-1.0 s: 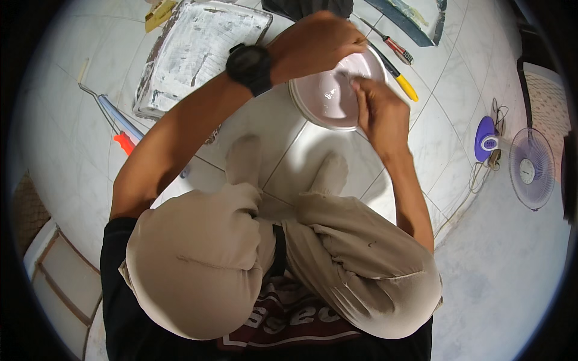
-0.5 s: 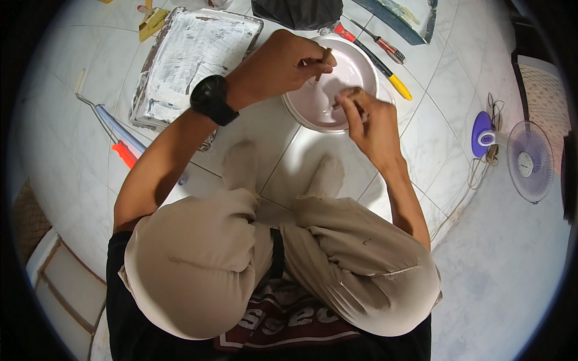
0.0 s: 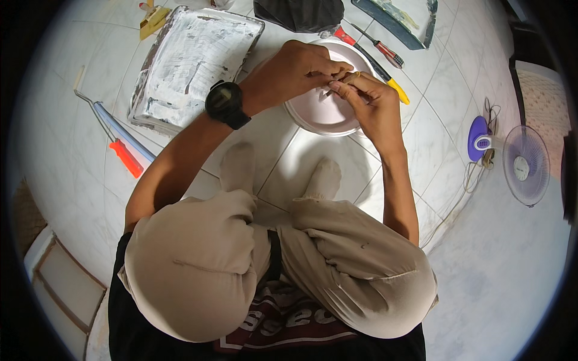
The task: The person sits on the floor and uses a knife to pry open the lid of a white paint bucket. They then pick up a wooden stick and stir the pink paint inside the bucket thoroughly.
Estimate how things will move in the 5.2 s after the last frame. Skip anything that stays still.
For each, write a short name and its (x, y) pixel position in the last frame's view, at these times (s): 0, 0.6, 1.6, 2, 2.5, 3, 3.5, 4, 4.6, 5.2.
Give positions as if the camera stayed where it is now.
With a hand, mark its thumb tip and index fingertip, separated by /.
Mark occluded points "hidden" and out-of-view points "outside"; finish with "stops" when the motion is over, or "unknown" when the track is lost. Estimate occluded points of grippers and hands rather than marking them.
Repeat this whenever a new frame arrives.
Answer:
wooden stirring stick: (332, 87) (342, 81) (342, 98) (326, 103) hidden hidden hidden (339, 90) hidden hidden
left hand: (334, 82)/(347, 70) (336, 88)/(349, 72) (276, 149)/(277, 144) (279, 185)/(276, 181) (279, 182)/(276, 180) (278, 181)/(276, 178) (278, 181)/(277, 178) (277, 180)/(276, 177) (274, 181)/(274, 179) (275, 185)/(275, 182)
right hand: (336, 87)/(334, 82) (332, 91)/(334, 82) (370, 105)/(366, 102) (351, 111)/(343, 101) (363, 116)/(363, 120) (349, 104)/(345, 105) (351, 110)/(342, 105) (340, 86)/(346, 86) (304, 60)/(325, 97) (374, 14)/(375, 58)

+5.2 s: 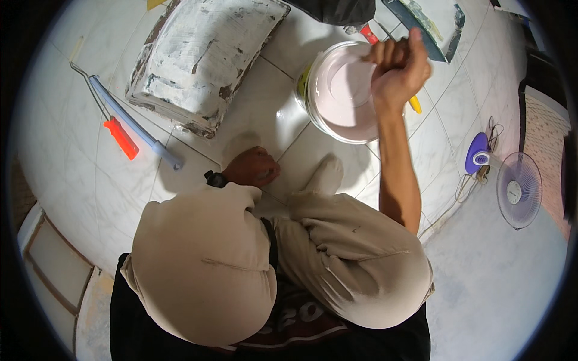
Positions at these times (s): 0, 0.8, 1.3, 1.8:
right hand: (416, 30)/(406, 72) (397, 35)/(401, 77) (361, 84)/(366, 115) (389, 51)/(388, 92)

